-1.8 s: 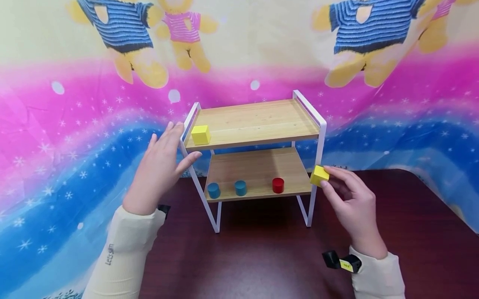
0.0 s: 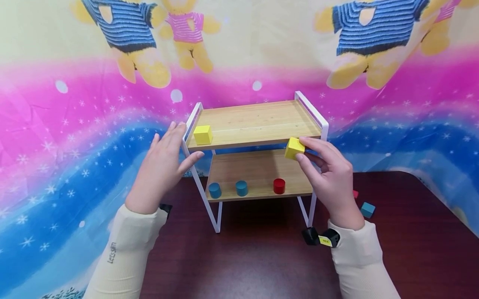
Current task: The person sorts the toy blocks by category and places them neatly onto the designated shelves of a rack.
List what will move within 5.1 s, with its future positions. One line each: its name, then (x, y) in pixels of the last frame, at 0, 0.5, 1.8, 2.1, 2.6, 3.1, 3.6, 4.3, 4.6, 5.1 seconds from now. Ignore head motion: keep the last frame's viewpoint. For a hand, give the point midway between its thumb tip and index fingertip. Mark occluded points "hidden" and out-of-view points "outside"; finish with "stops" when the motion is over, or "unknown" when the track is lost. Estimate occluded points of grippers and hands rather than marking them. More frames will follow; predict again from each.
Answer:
yellow cube: (294, 149) (290, 143) (278, 127) (273, 126) (265, 123) (253, 123) (243, 124) (236, 131) stops
right hand: (302, 148) (296, 143) (284, 126) (279, 124) (270, 121) (258, 120) (247, 121) (240, 128) stops

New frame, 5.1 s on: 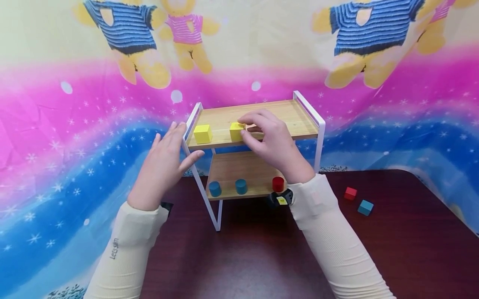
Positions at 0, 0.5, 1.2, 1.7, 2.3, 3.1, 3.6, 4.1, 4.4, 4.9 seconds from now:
right hand: (242, 126) (243, 128) (245, 126) (253, 130) (273, 142) (300, 162) (314, 167) (326, 170) (332, 171) (343, 171)

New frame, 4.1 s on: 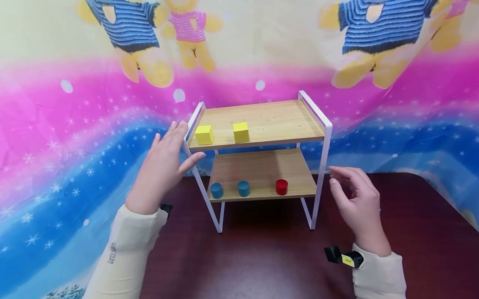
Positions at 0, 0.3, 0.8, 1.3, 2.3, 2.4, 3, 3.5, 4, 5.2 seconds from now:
right hand: (334, 173) (339, 174) (351, 174) (369, 178) (381, 190) (381, 191) (380, 201) (379, 206) (376, 206) (375, 206)

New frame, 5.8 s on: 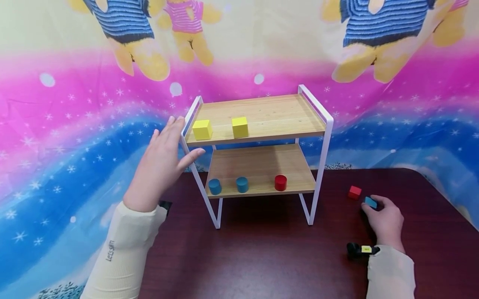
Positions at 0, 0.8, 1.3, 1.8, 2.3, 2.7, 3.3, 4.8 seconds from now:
teal cube: (370, 203) (372, 200) (373, 198) (373, 196) (374, 193) (374, 192) (370, 190) (371, 187)

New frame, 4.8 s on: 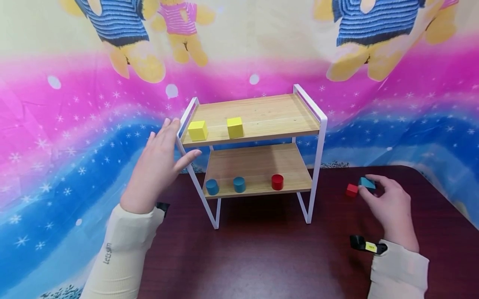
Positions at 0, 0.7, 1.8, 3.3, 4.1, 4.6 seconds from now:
teal cube: (367, 184) (365, 182) (365, 180) (355, 175) (347, 173) (339, 173)
right hand: (368, 182) (366, 179) (367, 178) (355, 171) (348, 169) (340, 170)

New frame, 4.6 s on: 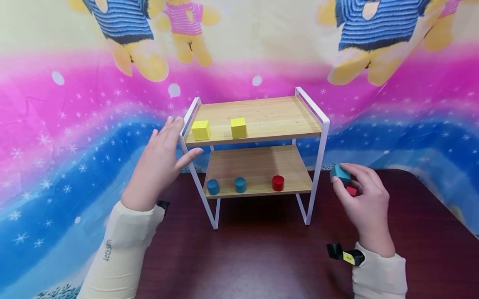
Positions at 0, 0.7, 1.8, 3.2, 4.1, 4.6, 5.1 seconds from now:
teal cube: (340, 174) (329, 172) (314, 156) (298, 129) (284, 120) (276, 120) (274, 123)
right hand: (341, 171) (330, 169) (314, 153) (297, 126) (281, 117) (274, 116) (270, 119)

